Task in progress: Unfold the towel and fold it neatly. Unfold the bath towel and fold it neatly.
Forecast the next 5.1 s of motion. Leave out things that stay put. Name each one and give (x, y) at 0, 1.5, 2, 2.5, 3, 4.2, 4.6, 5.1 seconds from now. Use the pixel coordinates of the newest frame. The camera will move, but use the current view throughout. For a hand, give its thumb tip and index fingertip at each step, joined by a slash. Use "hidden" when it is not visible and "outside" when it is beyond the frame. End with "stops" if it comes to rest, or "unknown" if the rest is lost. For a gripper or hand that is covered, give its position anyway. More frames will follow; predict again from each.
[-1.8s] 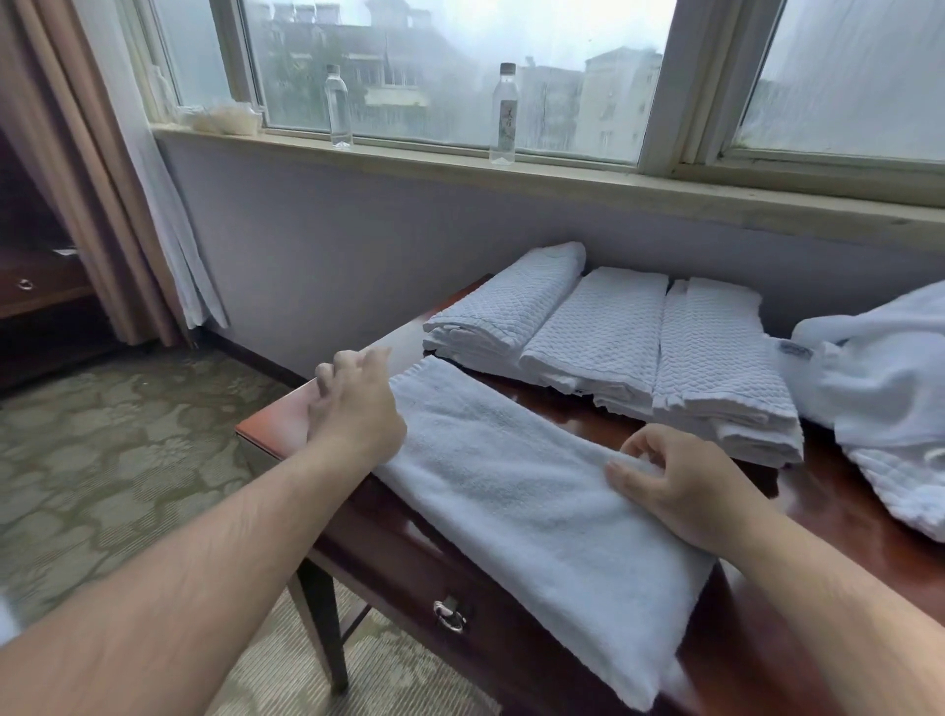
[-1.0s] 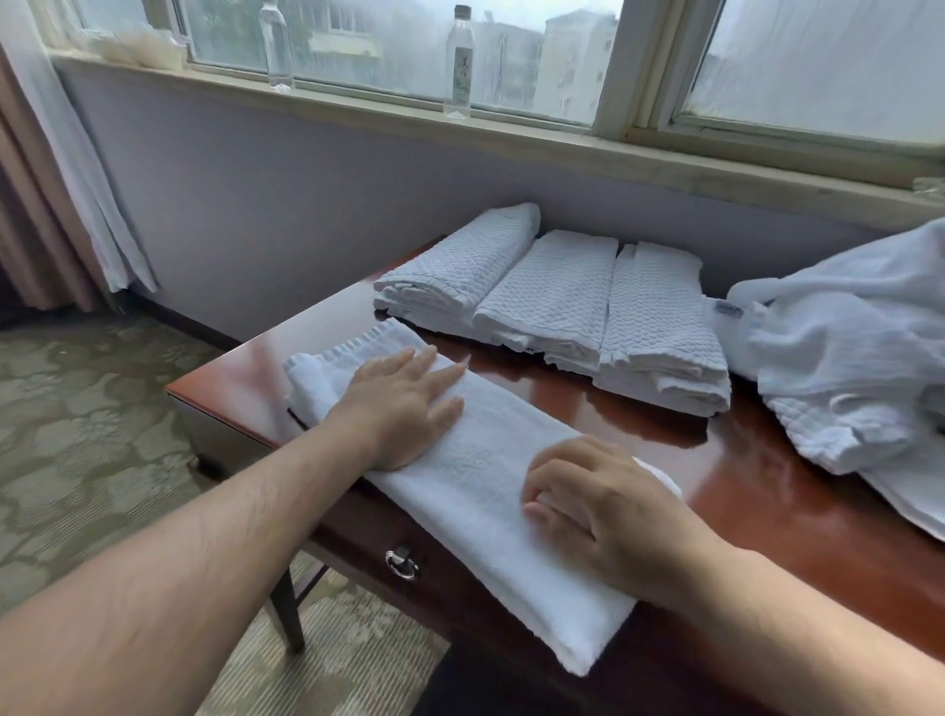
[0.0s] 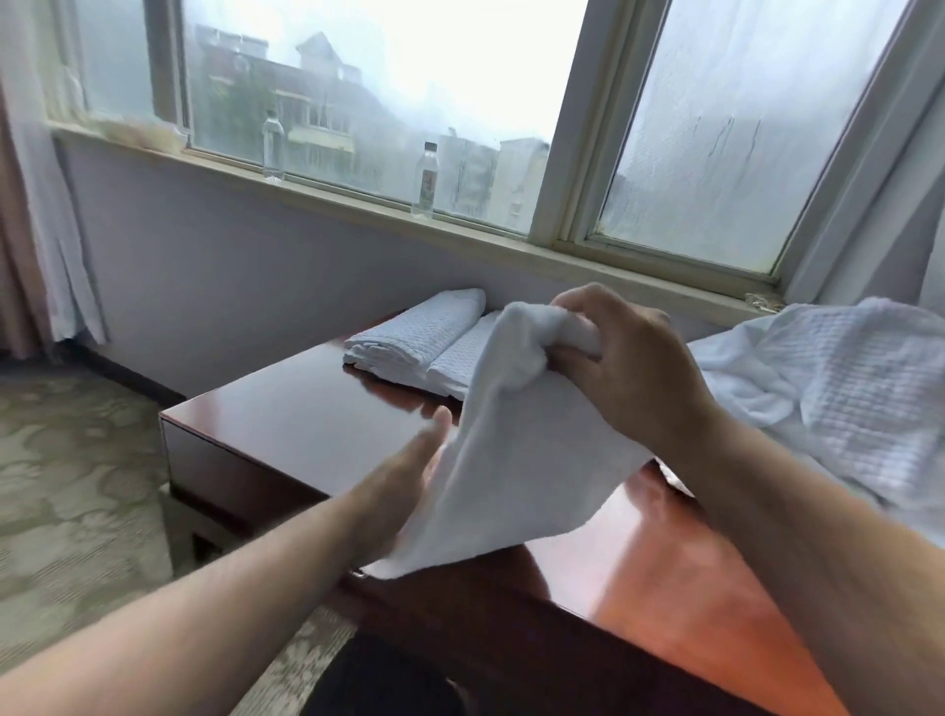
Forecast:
white hand towel with red flower logo: (524, 450) (453, 441) (458, 372) (437, 297) (438, 325) (435, 315) stops
left hand: (458, 424)/(501, 470) (419, 383)/(447, 399) (419, 384)/(431, 388) (398, 280)/(412, 282) (391, 299)/(383, 318) (408, 335)/(386, 319) (422, 342)/(407, 321) (672, 450)/(658, 420)
right hand: (542, 349)/(551, 313) (503, 339)/(471, 349) (491, 286)/(478, 293) (477, 230)/(474, 229) (474, 285)/(476, 292) (462, 321)/(473, 317) (518, 354)/(530, 337) (806, 473)/(801, 479)

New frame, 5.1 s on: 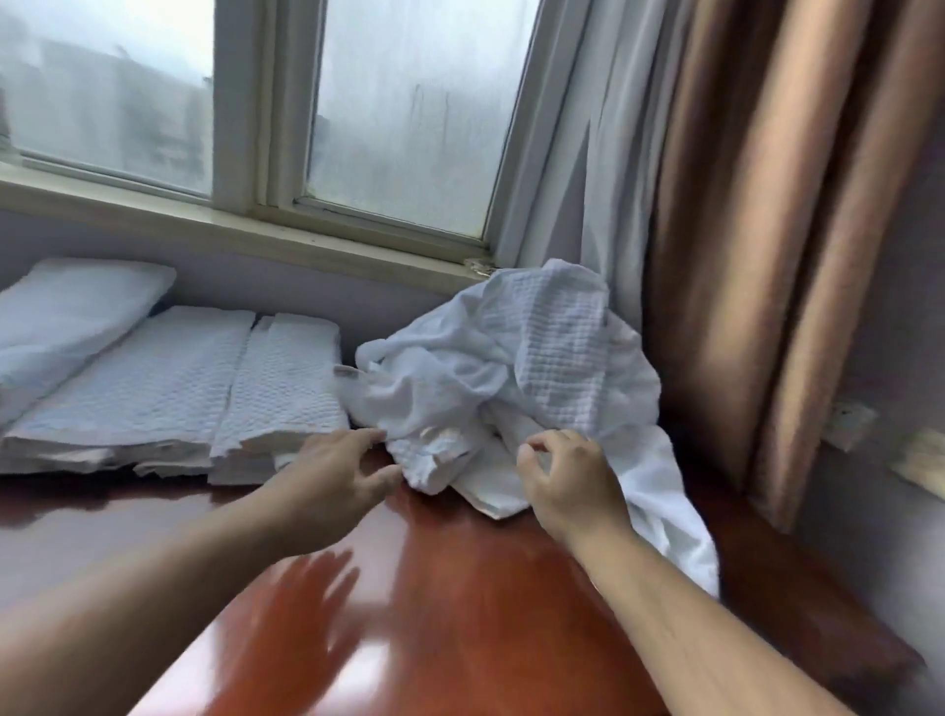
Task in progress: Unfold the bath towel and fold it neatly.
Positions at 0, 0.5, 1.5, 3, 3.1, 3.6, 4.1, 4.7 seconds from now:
white waffle-textured bath towel: (558, 340) (565, 340) (561, 360) (490, 417) (490, 418) (435, 576) (413, 604) (364, 630)
left hand: (400, 464)/(385, 426) (472, 461)/(463, 415) (439, 423)/(454, 409) (474, 446)/(490, 403) (446, 433)/(476, 390) (160, 621)/(181, 579) (359, 507)/(333, 529) (361, 467)/(359, 488)
right hand: (524, 447)/(521, 450) (536, 427)/(532, 435) (559, 407)/(533, 393) (543, 405)/(557, 390) (559, 417)/(577, 391) (362, 536)/(346, 547) (460, 530)/(475, 511) (482, 471)/(486, 499)

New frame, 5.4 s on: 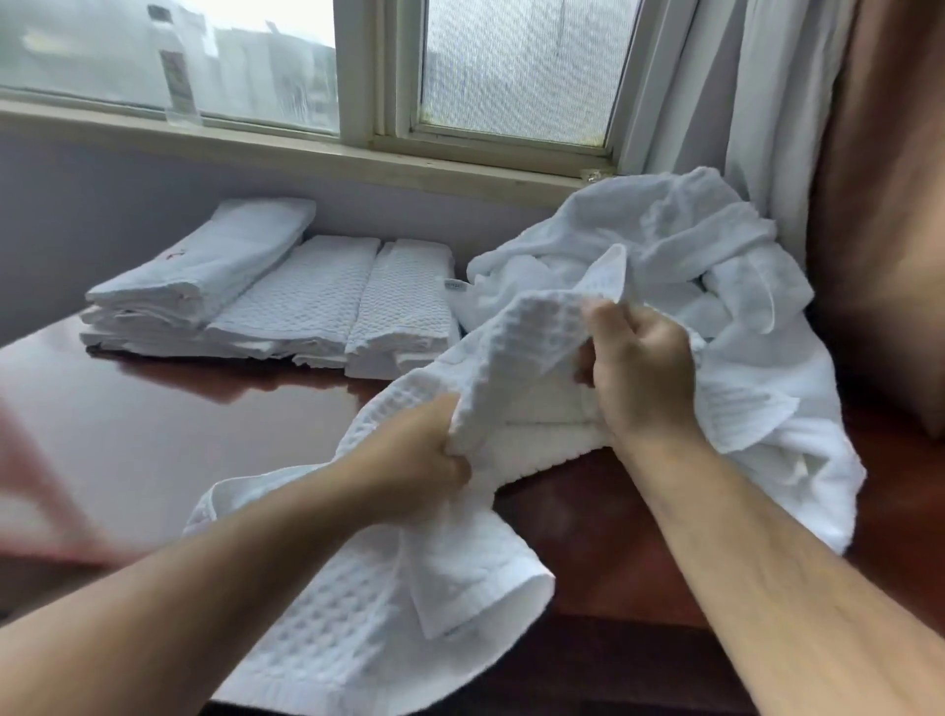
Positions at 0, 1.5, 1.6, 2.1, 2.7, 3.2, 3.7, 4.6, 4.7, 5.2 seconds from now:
white waffle-textured bath towel: (436, 509) (378, 496) (395, 496) (391, 511) (390, 501) (374, 522) (367, 516) (381, 544) (389, 544) (419, 527)
left hand: (458, 461)/(477, 453) (374, 407)/(384, 387) (429, 397)/(436, 372) (452, 450)/(460, 398) (471, 427)/(448, 435) (486, 446)/(479, 442) (480, 527)/(496, 431) (478, 481)/(468, 433) (478, 443)/(456, 432) (496, 420)/(489, 372)
right hand: (589, 304)/(579, 338) (524, 380)/(534, 371) (531, 424)/(551, 398) (559, 448)/(578, 431) (564, 465)/(574, 473) (554, 432)/(591, 420) (560, 335)/(574, 323) (544, 434)/(579, 396) (560, 417)/(591, 410) (543, 412)/(585, 384)

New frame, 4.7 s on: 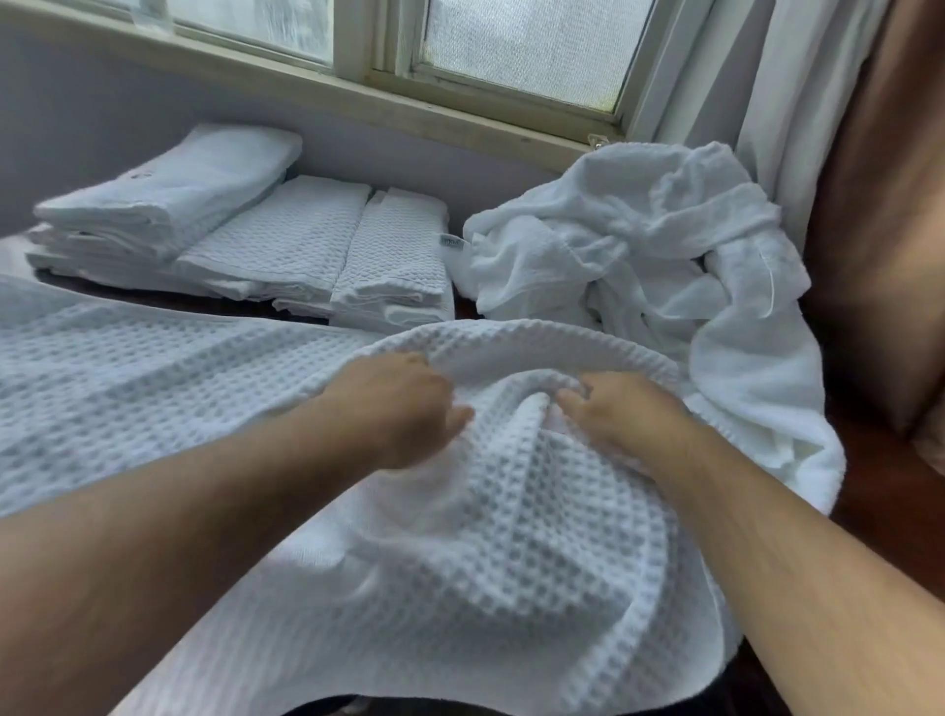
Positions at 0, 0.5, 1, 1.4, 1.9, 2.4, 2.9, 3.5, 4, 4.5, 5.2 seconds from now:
white waffle-textured bath towel: (369, 502) (400, 488) (403, 484) (410, 478) (412, 489) (417, 498) (436, 506) (436, 485) (448, 491) (427, 497) (397, 519)
left hand: (471, 405)/(447, 393) (487, 384)/(483, 335) (476, 382)/(470, 326) (474, 353)/(468, 329) (471, 378)/(483, 391) (477, 394)/(490, 390) (486, 416)/(481, 395) (462, 366)/(483, 359) (502, 360)/(477, 378) (513, 379)/(501, 369) (518, 449)/(501, 440)
right hand: (554, 386)/(583, 381) (535, 380)/(577, 356) (577, 343)/(572, 367) (595, 344)/(586, 350) (555, 322)/(576, 374) (612, 374)/(605, 365) (639, 366)/(618, 367) (628, 336)/(618, 351) (623, 379)/(605, 394) (651, 379)/(624, 382) (697, 472)/(694, 531)

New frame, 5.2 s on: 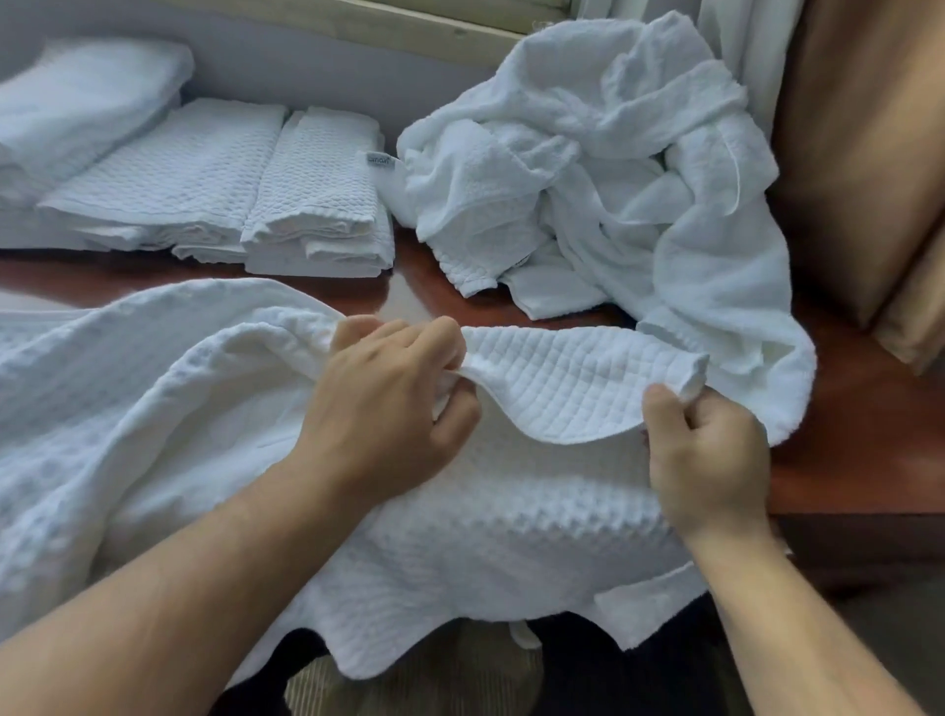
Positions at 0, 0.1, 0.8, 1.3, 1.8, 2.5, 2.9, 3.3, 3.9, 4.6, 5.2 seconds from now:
white waffle-textured bath towel: (332, 472) (338, 474) (353, 476) (362, 478) (359, 458) (278, 425) (254, 431) (234, 444) (217, 423) (187, 472) (231, 390)
left hand: (460, 381)/(441, 374) (461, 389)/(450, 379) (480, 383)/(421, 426) (479, 394)/(433, 422) (428, 312)/(434, 306) (251, 315)/(256, 281) (168, 316)/(184, 292) outside outside outside outside
right hand: (658, 384)/(657, 446) (668, 399)/(669, 450) (694, 393)/(657, 398) (538, 369)/(556, 350) (541, 332)/(546, 346) (312, 294)/(344, 284) (230, 284)/(302, 284) (241, 329)/(261, 327) (192, 293)/(195, 299) (49, 408)/(102, 378) (196, 293)/(205, 302)

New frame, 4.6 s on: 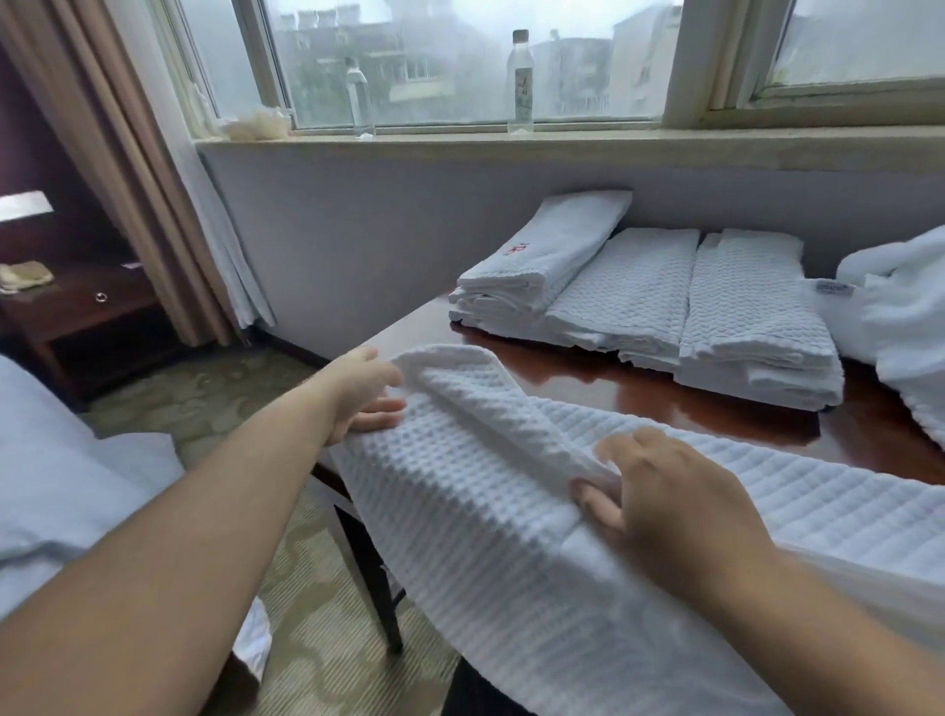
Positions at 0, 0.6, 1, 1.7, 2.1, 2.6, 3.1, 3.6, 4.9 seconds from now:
white waffle-textured bath towel: (620, 554) (656, 490) (625, 493) (624, 491) (603, 496) (605, 502) (601, 501) (605, 510) (745, 551)
left hand: (398, 381)/(385, 357) (454, 320)/(469, 304) (421, 291)/(431, 311) (418, 340)/(418, 329) (403, 368)/(395, 385) (361, 357)/(367, 365) (353, 368)/(364, 370) (477, 418)/(463, 379) (763, 521)/(773, 519)
right hand: (572, 474)/(592, 458) (656, 402)/(659, 410) (620, 464)/(607, 424) (604, 430)/(599, 429) (601, 462)/(599, 453) (586, 464)/(580, 471) (592, 450)/(588, 460) (647, 440)/(671, 429) outside

